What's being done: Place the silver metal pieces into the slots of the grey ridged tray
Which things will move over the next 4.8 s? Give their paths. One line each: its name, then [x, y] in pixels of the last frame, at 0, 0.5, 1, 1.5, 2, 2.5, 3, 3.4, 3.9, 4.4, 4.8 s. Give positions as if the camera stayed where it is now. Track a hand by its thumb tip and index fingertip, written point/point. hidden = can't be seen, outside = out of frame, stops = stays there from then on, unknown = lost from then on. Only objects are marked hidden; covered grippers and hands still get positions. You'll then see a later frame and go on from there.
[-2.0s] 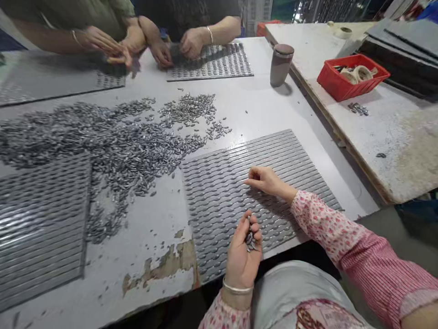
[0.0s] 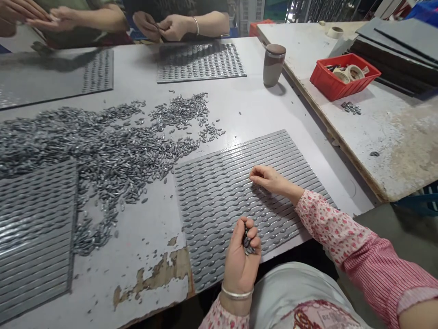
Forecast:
handful of silver metal pieces: [247, 242] [248, 243] [250, 248] [251, 251] [257, 248] [260, 252] [258, 252] [257, 246] [256, 248] [260, 245] [260, 245]
left hand: [242, 224]/[244, 220] [246, 223]/[247, 220] [247, 227]/[249, 225] [251, 236]/[253, 233] [255, 234]/[259, 226] [259, 235]/[261, 231] [256, 237]/[258, 234] [254, 236]/[257, 228] [252, 235]/[256, 231] [256, 231]/[258, 230] [257, 229]/[260, 229]
right hand: [251, 179]/[252, 181] [248, 181]/[251, 182] [248, 197]/[250, 198] [261, 174]/[261, 176] [261, 179]/[263, 181] [262, 181]/[262, 181] [242, 211]/[245, 209] [245, 202]/[247, 202] [243, 202]/[245, 204] [261, 174]/[261, 175] [259, 175]/[261, 175]

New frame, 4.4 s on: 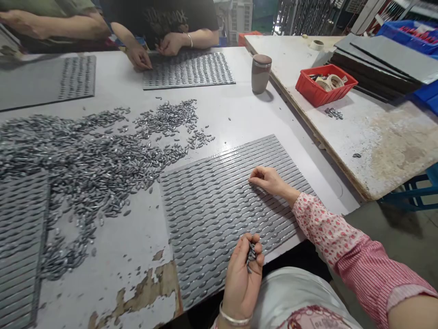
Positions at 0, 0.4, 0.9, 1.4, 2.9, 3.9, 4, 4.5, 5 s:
handful of silver metal pieces: [251, 252] [251, 252] [246, 255] [244, 252] [244, 249] [239, 243] stops
left hand: [247, 239]/[250, 237] [248, 236]/[251, 236] [246, 242]/[247, 234] [241, 235]/[242, 230] [242, 233]/[242, 227] [234, 223]/[236, 222] [235, 223]/[236, 220] [239, 229]/[240, 225] [238, 227]/[238, 222]
right hand: [251, 180]/[252, 181] [250, 181]/[252, 180] [228, 222]/[232, 218] [246, 231]/[245, 230] [244, 178]/[246, 180] [238, 224]/[238, 221] [236, 217]/[237, 217] [238, 183]/[237, 186] [236, 198]/[239, 197]

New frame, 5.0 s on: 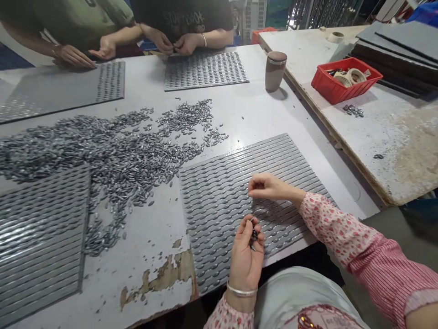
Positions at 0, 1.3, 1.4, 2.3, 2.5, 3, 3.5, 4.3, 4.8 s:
handful of silver metal pieces: [253, 238] [252, 235] [252, 234] [243, 242] [239, 233] [248, 224] [242, 218] [248, 223] [247, 223]
left hand: [250, 223]/[250, 218] [245, 220]/[248, 218] [246, 220]/[249, 217] [241, 228]/[241, 222] [237, 214]/[238, 214] [246, 205]/[248, 211] [239, 202]/[241, 201] [246, 209]/[248, 205] [244, 208]/[245, 203]
right hand: [249, 195]/[251, 194] [252, 223]/[251, 217] [249, 225]/[250, 220] [240, 180]/[244, 179] [241, 191]/[244, 192] [248, 206]/[250, 209] [252, 174]/[253, 178] [243, 178]/[246, 178] [242, 190]/[244, 189]

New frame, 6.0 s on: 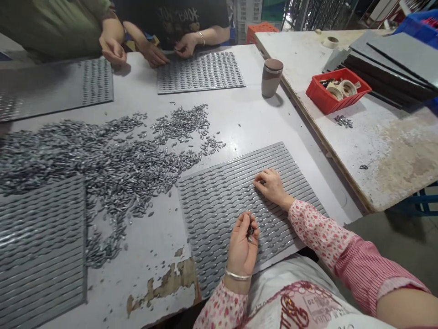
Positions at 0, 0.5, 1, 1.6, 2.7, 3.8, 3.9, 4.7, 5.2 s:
handful of silver metal pieces: [250, 231] [243, 225] [240, 231] [244, 235] [241, 230] [246, 227] [247, 229] [248, 227] [242, 229]
left hand: [247, 216]/[248, 214] [241, 214]/[241, 207] [239, 218]/[241, 212] [243, 221]/[243, 216] [239, 216]/[239, 215] [245, 215]/[244, 213] [246, 214]/[246, 214] [245, 217]/[247, 214] [237, 214]/[244, 206]
right hand: [254, 182]/[256, 183] [241, 192]/[241, 195] [239, 180]/[237, 182] [237, 186]/[235, 186] [240, 214]/[239, 211] [248, 208]/[246, 206] [251, 216]/[249, 213] [253, 177]/[256, 179] [245, 225]/[246, 225]

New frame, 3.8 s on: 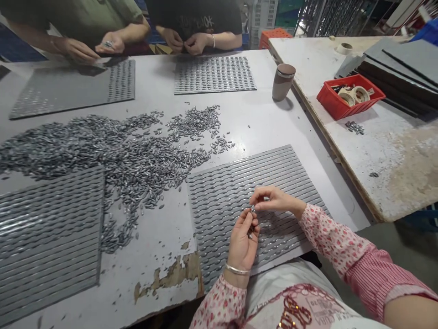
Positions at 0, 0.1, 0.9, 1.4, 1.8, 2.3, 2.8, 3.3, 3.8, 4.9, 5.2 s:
handful of silver metal pieces: [251, 226] [252, 228] [253, 226] [247, 227] [248, 235] [247, 233] [246, 232] [244, 230] [243, 232] [247, 226] [246, 231]
left hand: [251, 214]/[250, 212] [252, 213]/[251, 213] [251, 217]/[252, 214] [243, 212]/[250, 206] [243, 217]/[251, 217] [261, 242]/[261, 234] [261, 242]/[258, 239] [243, 220]/[245, 212] [242, 218]/[243, 215] [244, 215]/[246, 208] [245, 217]/[247, 211]
right hand: [254, 208]/[252, 206] [257, 215]/[255, 212] [260, 178]/[263, 180] [250, 224]/[251, 224] [252, 224]/[254, 227] [260, 232]/[263, 230] [256, 234]/[263, 233] [247, 184]/[248, 188] [244, 180]/[247, 182] [249, 176]/[250, 178] [251, 177]/[250, 177]

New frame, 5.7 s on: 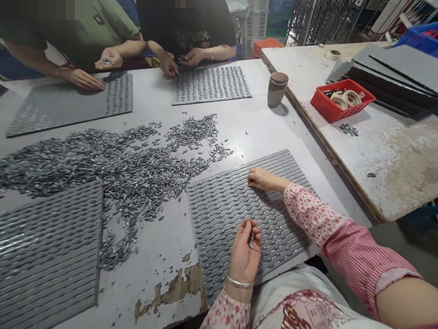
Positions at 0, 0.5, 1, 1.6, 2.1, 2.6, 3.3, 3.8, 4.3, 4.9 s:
handful of silver metal pieces: [251, 239] [249, 236] [253, 226] [248, 225] [254, 230] [251, 222] [246, 225] [240, 224] [247, 226] [249, 228]
left hand: [249, 225]/[249, 221] [247, 220]/[247, 217] [249, 213]/[251, 210] [245, 219]/[247, 211] [252, 225]/[252, 218] [247, 219]/[247, 213] [243, 220]/[244, 213] [234, 217]/[237, 209] [245, 216]/[248, 209] [248, 223]/[249, 216]
right hand: [251, 184]/[251, 185] [248, 190]/[248, 191] [254, 210]/[253, 209] [262, 178]/[262, 179] [257, 181]/[258, 181] [252, 204]/[253, 204] [240, 184]/[243, 185] [239, 209]/[239, 206] [248, 220]/[249, 221] [247, 179]/[246, 181]

